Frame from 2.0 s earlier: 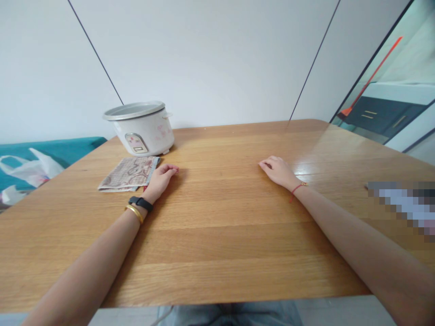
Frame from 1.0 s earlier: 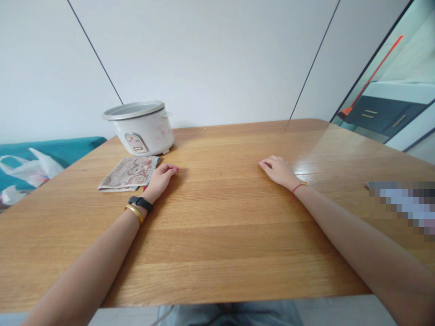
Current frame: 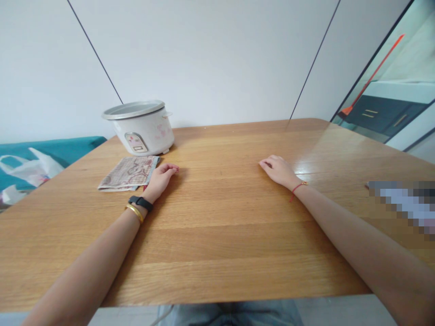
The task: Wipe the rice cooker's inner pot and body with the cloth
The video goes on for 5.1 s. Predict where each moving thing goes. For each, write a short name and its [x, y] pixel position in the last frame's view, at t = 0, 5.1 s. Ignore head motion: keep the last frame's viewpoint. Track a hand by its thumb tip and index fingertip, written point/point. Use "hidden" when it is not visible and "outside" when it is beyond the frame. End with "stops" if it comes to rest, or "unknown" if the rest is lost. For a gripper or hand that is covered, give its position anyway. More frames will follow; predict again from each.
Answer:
right hand: [261, 163]/[259, 167] [225, 175]/[228, 167]

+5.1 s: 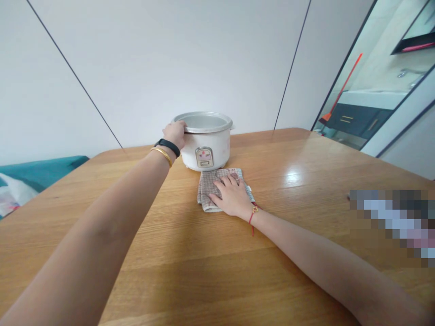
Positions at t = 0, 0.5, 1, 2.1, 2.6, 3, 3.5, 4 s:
metal inner pot: hidden [197, 91] [162, 170] [185, 184] [181, 179] [181, 179] [191, 185] [199, 190]
pink patterned cloth: [219, 188] [219, 188] [231, 187] [176, 210] [175, 170] [182, 190] [165, 179] [206, 124]
right hand: [210, 194]/[214, 184] [209, 194]/[214, 183] [216, 200]/[221, 183] [166, 211]/[163, 211] [174, 179]/[164, 169] [187, 205]/[187, 204] [161, 195]/[151, 179] [205, 159]/[192, 134]

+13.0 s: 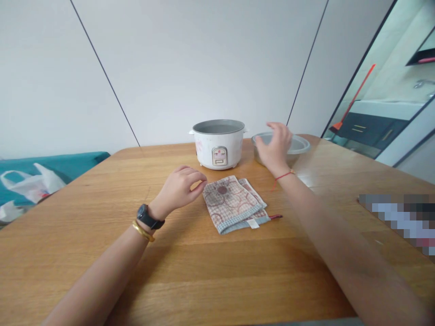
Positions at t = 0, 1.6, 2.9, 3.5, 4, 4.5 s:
white rice cooker body: [219, 145] [191, 157] [213, 156] [209, 162] [218, 161] [215, 156]
pink patterned cloth: [235, 203] hidden [191, 170] [220, 107] [214, 141] [203, 149]
left hand: [203, 181]/[204, 185] [166, 149]/[162, 129] [190, 146]/[183, 127] [189, 151]/[184, 130] [195, 155]/[189, 131] [191, 153]/[183, 130]

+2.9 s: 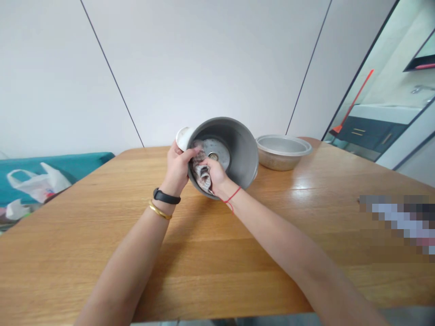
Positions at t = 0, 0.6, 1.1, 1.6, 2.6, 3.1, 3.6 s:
pink patterned cloth: [202, 170] [228, 111] [221, 143] [210, 150] [218, 178] [263, 161] [258, 148]
left hand: [200, 148]/[194, 130] [199, 152]/[194, 132] [206, 156]/[199, 133] [201, 154]/[193, 132] [197, 152]/[189, 140] unknown
right hand: [198, 163]/[196, 165] [214, 144]/[214, 119] [222, 157]/[215, 140] [218, 164]/[206, 152] [215, 179]/[207, 176] [262, 167]/[260, 153] [255, 154]/[251, 148]

